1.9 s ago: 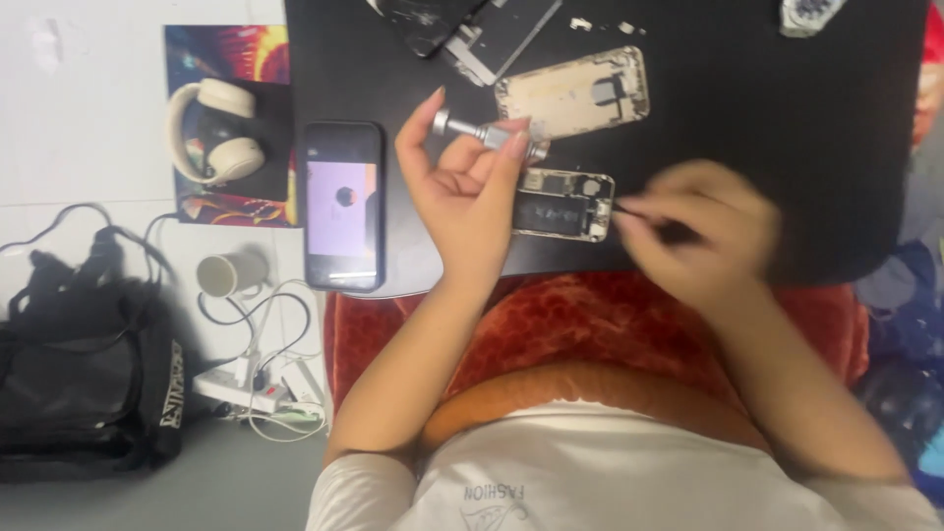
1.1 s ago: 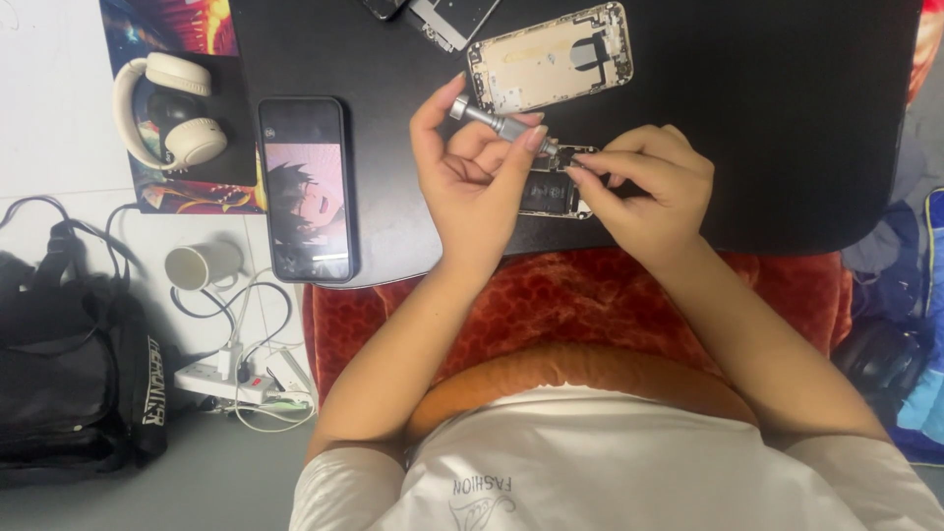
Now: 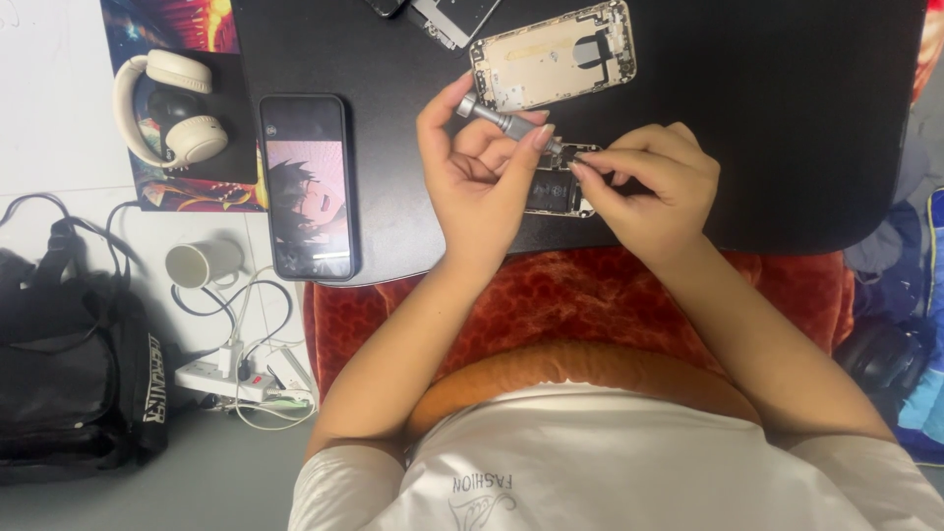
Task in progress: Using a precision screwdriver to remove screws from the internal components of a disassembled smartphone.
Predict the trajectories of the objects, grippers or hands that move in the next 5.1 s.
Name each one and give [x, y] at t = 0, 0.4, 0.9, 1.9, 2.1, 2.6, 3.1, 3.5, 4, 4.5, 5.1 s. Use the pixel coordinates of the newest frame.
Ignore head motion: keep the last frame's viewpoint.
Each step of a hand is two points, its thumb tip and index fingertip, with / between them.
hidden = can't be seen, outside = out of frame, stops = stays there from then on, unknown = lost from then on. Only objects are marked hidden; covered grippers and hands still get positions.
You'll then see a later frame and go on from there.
silver precision screwdriver: [518, 128] [519, 128] [514, 125] [514, 126] [523, 128] [569, 139] [572, 141] [577, 142] [580, 147] [580, 148] [562, 139]
left hand: [541, 137]/[473, 83] [541, 138]/[474, 83] [537, 134]/[469, 83] [539, 139]/[463, 77] [545, 143]/[479, 80] [590, 161]/[559, 94] [591, 159]/[566, 97] [595, 162]/[573, 102] [596, 167]/[578, 109] [596, 167]/[581, 114] [584, 159]/[543, 91]
right hand: [574, 153]/[585, 158] [573, 155]/[586, 157] [581, 153]/[587, 157] [572, 225]/[601, 136] [569, 221]/[597, 144] [570, 215]/[598, 145] [570, 217]/[598, 144] [570, 217]/[597, 144] [571, 214]/[594, 144] [571, 213]/[595, 143] [590, 184]/[604, 172]

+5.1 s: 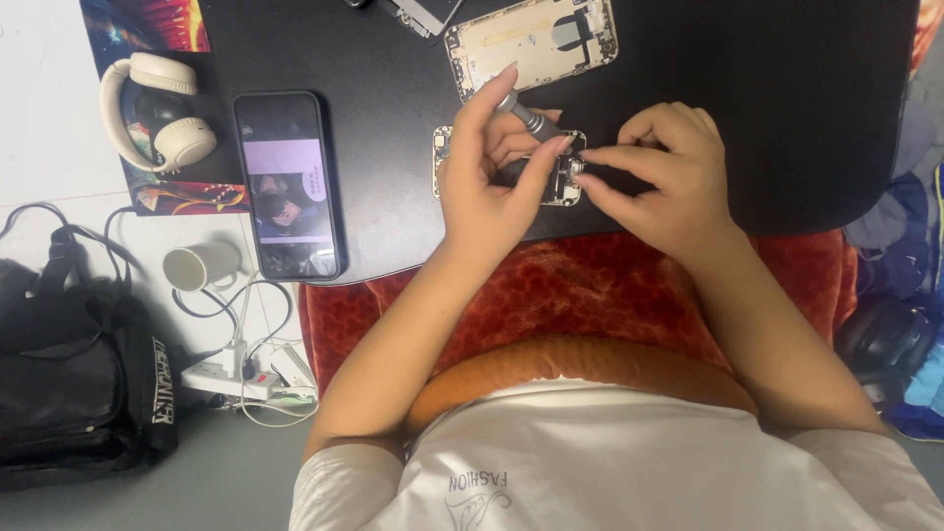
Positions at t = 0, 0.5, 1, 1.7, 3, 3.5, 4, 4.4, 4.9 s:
silver precision screwdriver: [538, 125] [540, 126] [552, 130] [557, 133] hidden [598, 149] [596, 149] [600, 154] [567, 131]
left hand: [563, 145]/[514, 76] [565, 145]/[515, 77] [574, 149]/[545, 87] [576, 149]/[554, 91] [597, 162]/[633, 137] [589, 158]/[648, 140] [602, 157]/[618, 154] [603, 164]/[648, 148] [601, 145]/[600, 177]
right hand: [574, 170]/[587, 157] [583, 159]/[588, 164] [560, 202]/[585, 124] [557, 202]/[581, 130] [569, 193]/[599, 157] [571, 196]/[614, 154] [573, 197]/[622, 158] [578, 190]/[618, 150] [570, 194]/[603, 162]

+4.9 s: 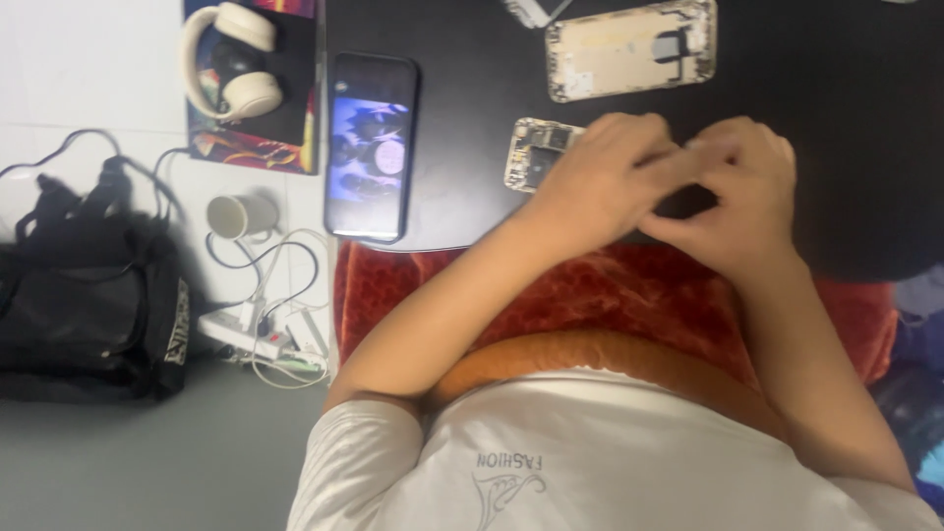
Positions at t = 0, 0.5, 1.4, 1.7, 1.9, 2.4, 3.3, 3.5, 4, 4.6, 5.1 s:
silver precision screwdriver: [661, 134] [634, 104] outside outside [635, 96] [637, 119] [638, 119] [640, 118] [640, 120] [642, 143] [645, 143]
left hand: [691, 153]/[680, 186] [648, 121]/[630, 46] [600, 3]/outside [605, 13]/outside [649, 106]/[603, 30] [652, 134]/[606, 64] [654, 138]/[613, 65] [655, 138]/[615, 64] [655, 139]/[616, 65] [656, 157]/[648, 100] [657, 159]/[654, 103]
right hand: [636, 200]/[676, 174] [624, 207]/[657, 142] [625, 211]/[661, 137] [629, 204]/[669, 133] [652, 177]/[683, 152] [668, 163]/[678, 169] [669, 164]/[677, 170] [667, 165]/[678, 171] [658, 171]/[676, 164] [630, 211]/[664, 143] [630, 212]/[664, 144]

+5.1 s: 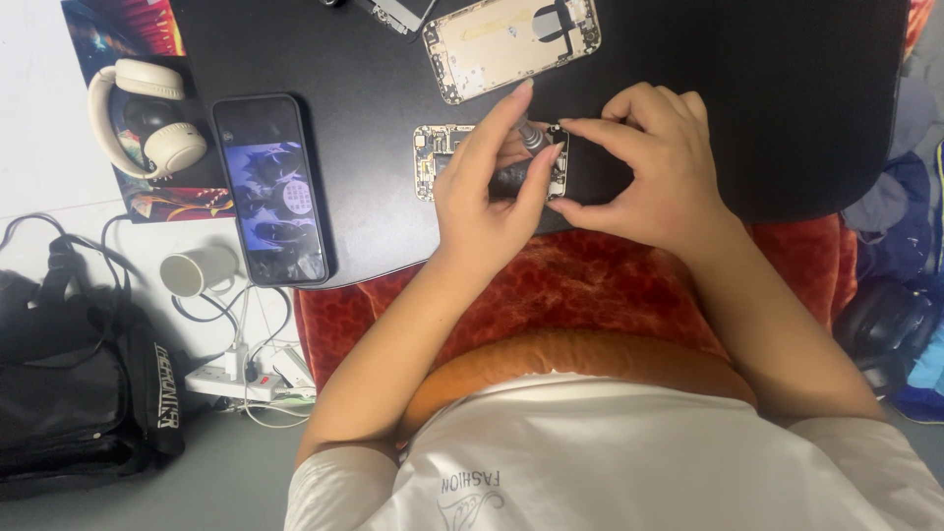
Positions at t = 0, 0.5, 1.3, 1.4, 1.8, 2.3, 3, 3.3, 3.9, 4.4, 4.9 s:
silver precision screwdriver: [533, 137] [539, 144] [543, 148] [544, 149] [534, 143] [537, 142] [563, 163] [577, 175] [560, 161] [566, 162] [572, 158]
left hand: [551, 149]/[527, 96] [556, 153]/[539, 107] [560, 154]/[548, 114] [560, 155]/[548, 115] [555, 152]/[534, 106] [554, 151]/[535, 104] [560, 166]/[572, 133] [606, 175]/[581, 184] [577, 166]/[560, 178] [566, 174]/[600, 165] [578, 169]/[574, 167]

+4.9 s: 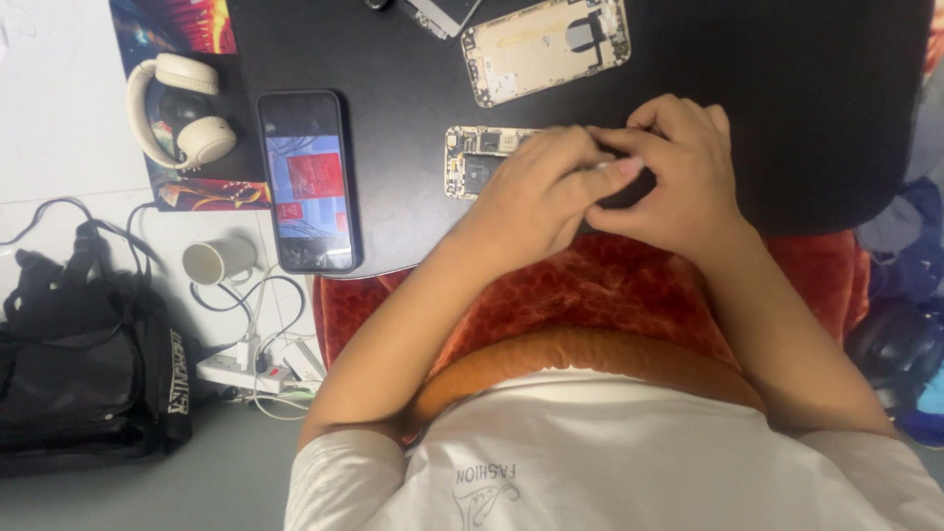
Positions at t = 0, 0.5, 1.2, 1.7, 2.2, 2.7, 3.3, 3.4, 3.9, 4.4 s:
silver precision screwdriver: [605, 164] [541, 75] [523, 59] [527, 118] stops
left hand: [609, 175]/[607, 171] [560, 89]/[534, 36] [553, 79]/[471, 1] [555, 139]/[474, 72] [555, 141]/[476, 74] [556, 143]/[480, 77] [559, 146]/[490, 76] [559, 146]/[486, 76] stops
right hand: [591, 196]/[591, 140] [576, 208]/[593, 135] [576, 200]/[598, 126] [580, 150]/[594, 147] stops

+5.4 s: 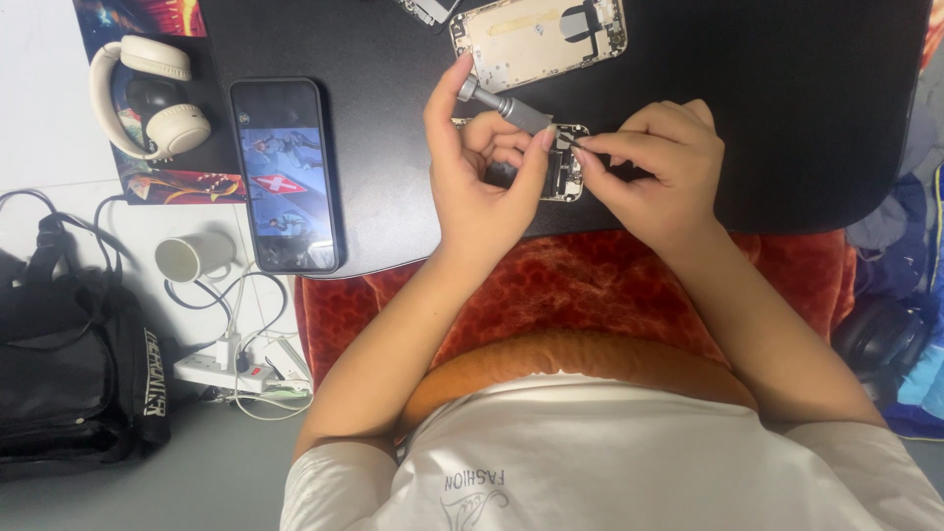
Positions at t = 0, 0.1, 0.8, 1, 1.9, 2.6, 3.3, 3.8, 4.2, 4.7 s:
silver precision screwdriver: [516, 112] [517, 113] [538, 129] [551, 133] [548, 130] [525, 122] [438, 121] [458, 128] [543, 140] [540, 139]
left hand: [547, 135]/[467, 62] [547, 135]/[466, 61] [551, 148]/[517, 78] [557, 155]/[539, 87] [559, 151]/[534, 73] [547, 143]/[484, 66] [470, 136]/[378, 78] [489, 143]/[406, 81] [558, 161]/[520, 94] [556, 158]/[521, 91]
right hand: [577, 140]/[584, 145] [577, 139]/[584, 144] [566, 198]/[586, 125] stops

